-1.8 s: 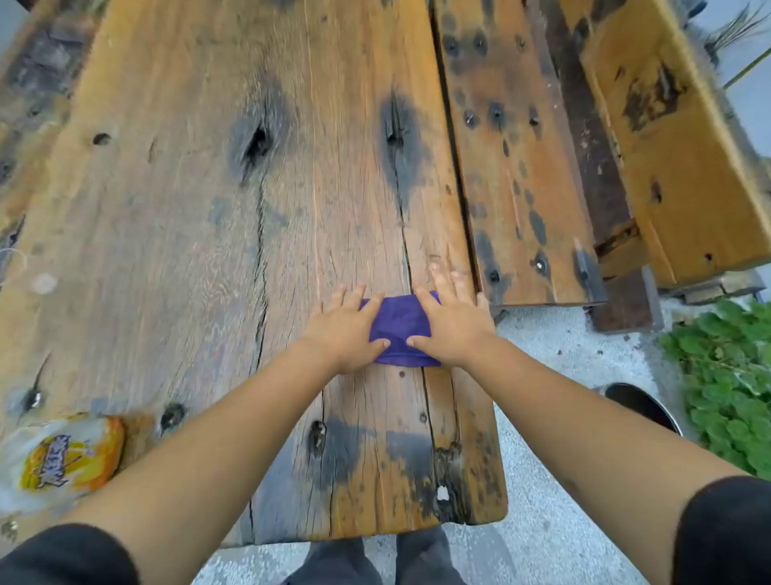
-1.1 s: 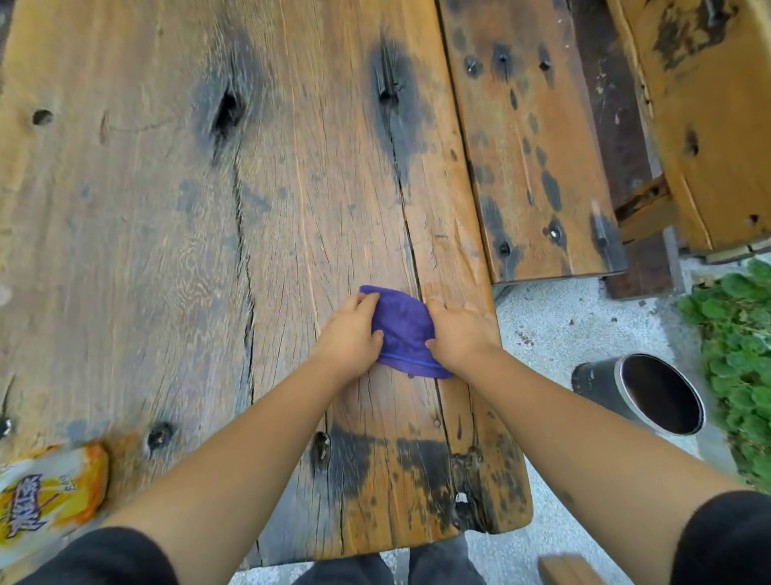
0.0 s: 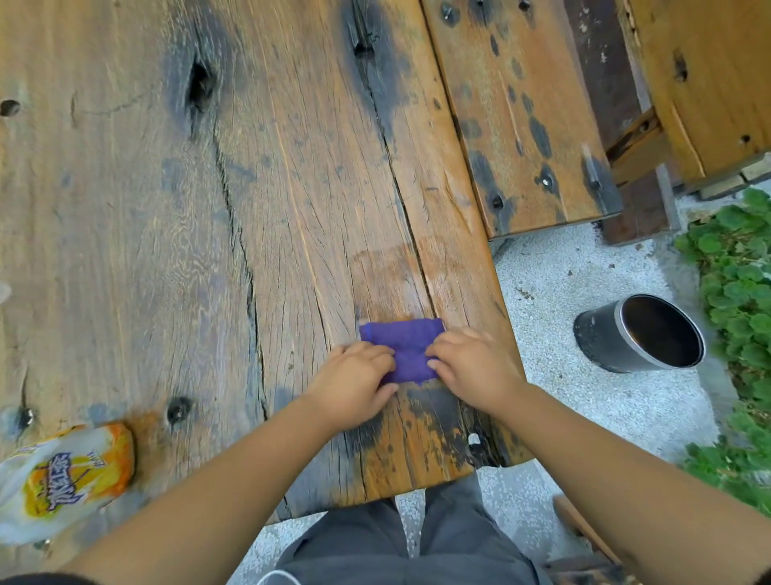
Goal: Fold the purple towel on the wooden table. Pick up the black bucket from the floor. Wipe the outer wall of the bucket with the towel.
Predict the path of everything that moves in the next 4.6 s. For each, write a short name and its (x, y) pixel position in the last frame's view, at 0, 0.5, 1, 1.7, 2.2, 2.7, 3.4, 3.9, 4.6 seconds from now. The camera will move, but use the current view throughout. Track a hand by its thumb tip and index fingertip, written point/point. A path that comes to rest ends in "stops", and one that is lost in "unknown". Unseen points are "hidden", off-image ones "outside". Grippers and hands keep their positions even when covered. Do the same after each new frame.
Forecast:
purple towel: (405, 349) (426, 384) (631, 426) outside outside (719, 390) (721, 386) (739, 371) (650, 318)
black bucket with silver rim: (638, 334) (638, 334) (638, 334) (638, 334) (638, 334) (638, 334) (645, 331) (643, 334) (619, 317)
left hand: (397, 382)/(394, 365) (409, 382)/(396, 371) (620, 418)/(610, 389) outside outside (705, 380)/(715, 377) (655, 365)/(651, 360) (650, 337)/(649, 339) (627, 314)/(635, 310)
right hand: (427, 362)/(424, 349) (444, 398)/(448, 381) (664, 434)/(681, 417) outside outside (737, 398)/(744, 404) (723, 386)/(744, 396) (720, 370)/(764, 369) (637, 329)/(650, 315)

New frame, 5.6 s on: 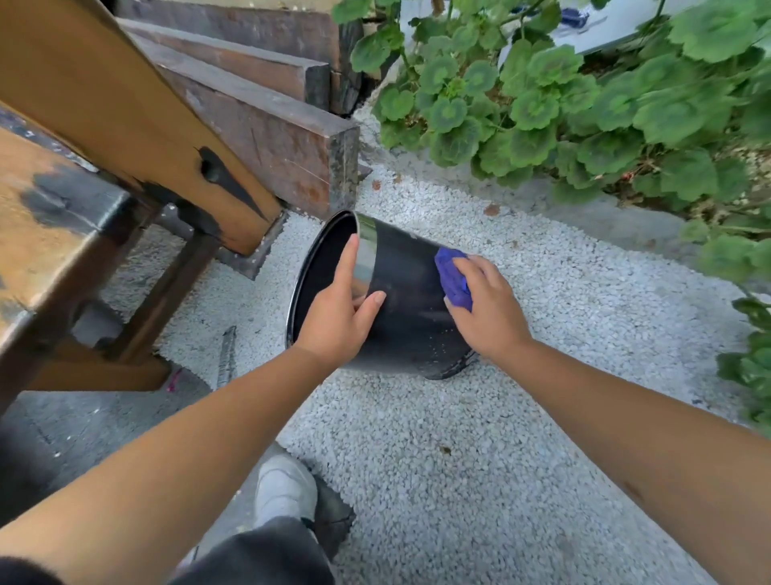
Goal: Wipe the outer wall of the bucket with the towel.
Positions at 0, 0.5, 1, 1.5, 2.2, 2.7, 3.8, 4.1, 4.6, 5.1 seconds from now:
purple towel: (455, 279) (446, 265) (351, 266) (428, 270) (341, 271) (417, 283) (426, 281) (391, 276) (374, 291) (436, 295)
black bucket with silver rim: (385, 298) (370, 287) (370, 286) (362, 283) (370, 283) (361, 281) (355, 312) (361, 311) (359, 315) (355, 308)
left hand: (379, 292)/(348, 232) (355, 273)/(358, 236) (323, 245)/(344, 242) (324, 259)/(320, 221) (326, 298)/(310, 241) (320, 312)/(299, 243) (341, 284)/(331, 235) (330, 285)/(328, 254) (320, 291)/(305, 250) (328, 311)/(323, 260)
right hand: (449, 300)/(457, 263) (451, 289)/(449, 251) (321, 286)/(333, 251) (408, 281)/(424, 261) (325, 291)/(339, 253) (398, 291)/(422, 268) (418, 287)/(439, 263) (379, 277)/(403, 249) (363, 308)/(370, 281) (427, 305)/(438, 281)

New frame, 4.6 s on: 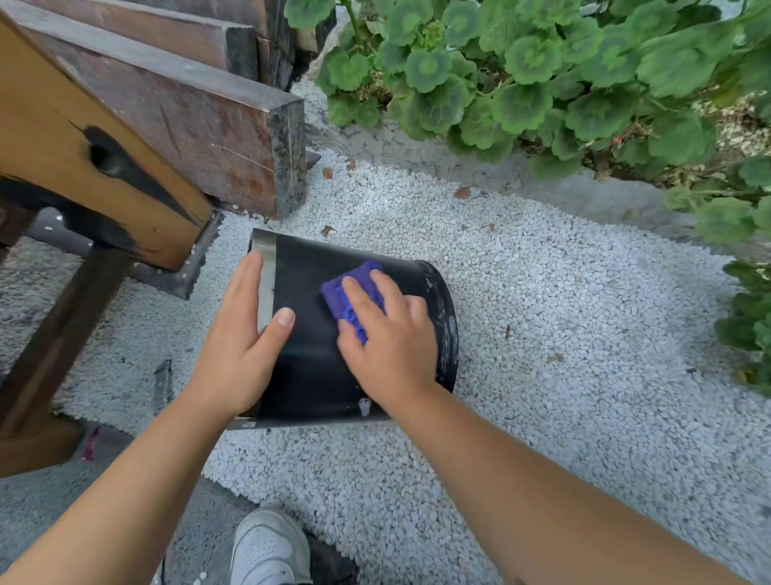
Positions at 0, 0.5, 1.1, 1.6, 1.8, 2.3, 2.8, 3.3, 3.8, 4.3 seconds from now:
purple towel: (355, 298) (427, 294) (347, 282) (415, 294) (416, 291) (300, 272) (421, 286) (429, 285) (326, 253) (425, 263)
black bucket with silver rim: (343, 332) (343, 325) (347, 319) (341, 324) (334, 325) (349, 312) (348, 313) (344, 317) (364, 299) (349, 295)
left hand: (290, 309)/(258, 254) (308, 335)/(290, 264) (285, 303)/(266, 253) (280, 351)/(270, 294) (289, 362)/(258, 295) (284, 312)/(278, 260) (277, 309)/(269, 261) (316, 361)/(276, 292) (322, 313)/(286, 241) (310, 310)/(275, 242)
right hand: (346, 322)/(348, 286) (419, 307)/(427, 276) (336, 303)/(340, 268) (405, 307)/(411, 279) (407, 302)/(414, 272) (277, 297)/(287, 252) (409, 293)/(415, 265) (416, 289)/(426, 262) (314, 271)/(321, 233) (423, 276)/(427, 247)

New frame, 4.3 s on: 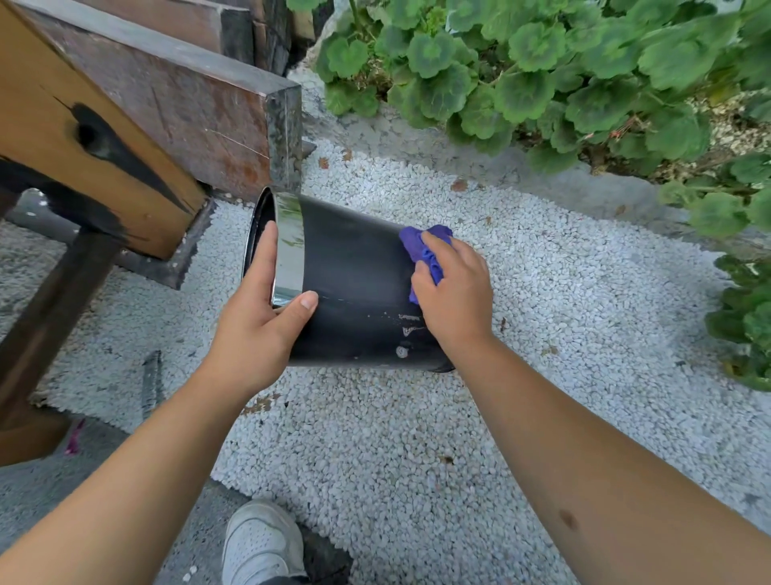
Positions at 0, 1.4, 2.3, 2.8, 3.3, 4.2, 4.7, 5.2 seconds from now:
purple towel: (425, 252) (450, 267) (400, 253) (375, 217) (430, 226) (370, 189) (313, 223) (420, 215)
black bucket with silver rim: (349, 282) (356, 280) (350, 275) (351, 268) (348, 266) (376, 259) (364, 280) (351, 278)
left hand: (309, 296)/(275, 226) (351, 318)/(312, 243) (334, 293)/(291, 217) (327, 281)/(281, 209) (326, 282)/(277, 208) (338, 239)/(324, 179) (286, 276)/(281, 213) (288, 268)/(291, 195)
right hand: (423, 265)/(427, 236) (439, 274)/(452, 248) (394, 236)/(394, 231) (334, 230)/(361, 197) (418, 237)/(420, 220) (354, 193)/(352, 168) (307, 251)/(303, 228) (409, 230)/(404, 207)

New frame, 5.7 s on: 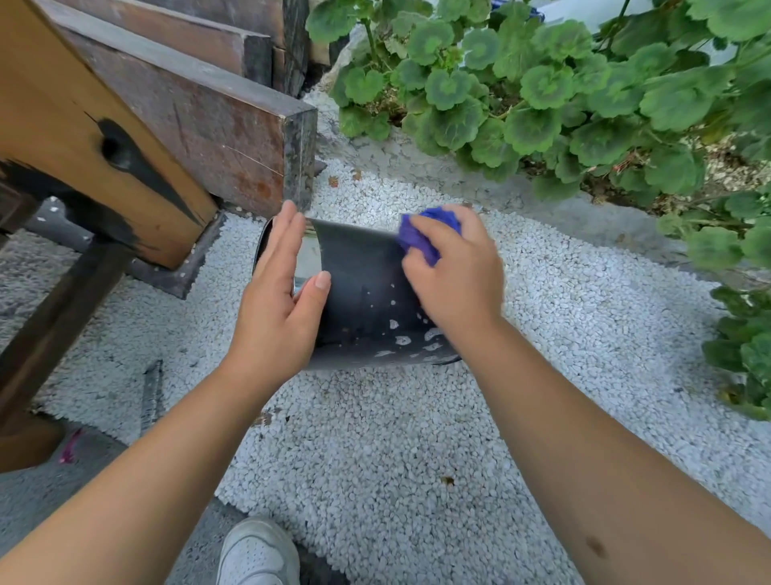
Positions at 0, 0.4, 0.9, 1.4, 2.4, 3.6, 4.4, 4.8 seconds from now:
purple towel: (428, 234) (375, 243) (461, 248) (333, 248) (454, 221) (462, 253) (439, 263) (437, 248)
black bucket with silver rim: (361, 294) (371, 290) (360, 286) (382, 284) (360, 286) (363, 305) (355, 301) (359, 292)
left hand: (322, 270)/(301, 209) (317, 262)/(294, 207) (325, 295)/(286, 217) (302, 268)/(285, 206) (299, 241)/(319, 255) (328, 319)/(293, 246) (325, 304)/(287, 234) (318, 305)/(302, 236)
right hand: (415, 247)/(414, 215) (359, 266)/(361, 233) (445, 262)/(444, 235) (326, 275)/(320, 241) (441, 237)/(442, 205) (452, 262)/(457, 240) (424, 282)/(426, 254) (424, 263)/(429, 234)

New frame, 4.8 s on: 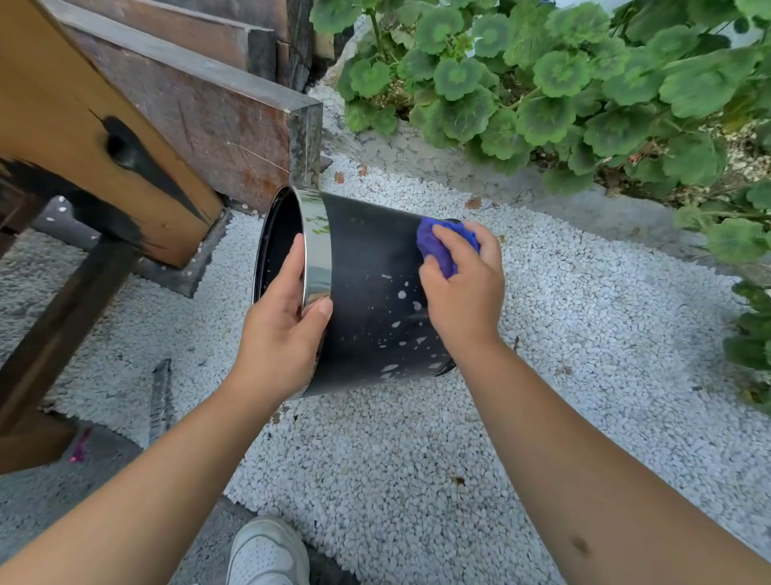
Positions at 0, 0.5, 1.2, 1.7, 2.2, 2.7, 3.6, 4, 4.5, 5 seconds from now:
purple towel: (446, 244) (376, 251) (451, 263) (363, 279) (433, 284) (399, 268) (342, 278) (430, 271) (372, 262) (419, 280)
black bucket with silver rim: (366, 289) (370, 309) (368, 313) (366, 316) (357, 313) (363, 302) (359, 296) (357, 298) (365, 297) (354, 298)
left hand: (325, 303)/(308, 233) (345, 293)/(306, 224) (350, 301)/(317, 236) (319, 317)/(285, 255) (321, 350)/(286, 277) (332, 313)/(300, 247) (321, 306)/(284, 248) (324, 308)/(283, 247) (334, 333)/(296, 265) (319, 340)/(286, 280)
right hand: (432, 259)/(438, 229) (353, 265)/(364, 236) (441, 272)/(447, 246) (354, 302)/(361, 272) (420, 300)/(427, 273) (405, 231)/(399, 225) (339, 299)/(333, 275) (422, 291)/(415, 269) (367, 279)/(359, 250) (408, 302)/(402, 277)

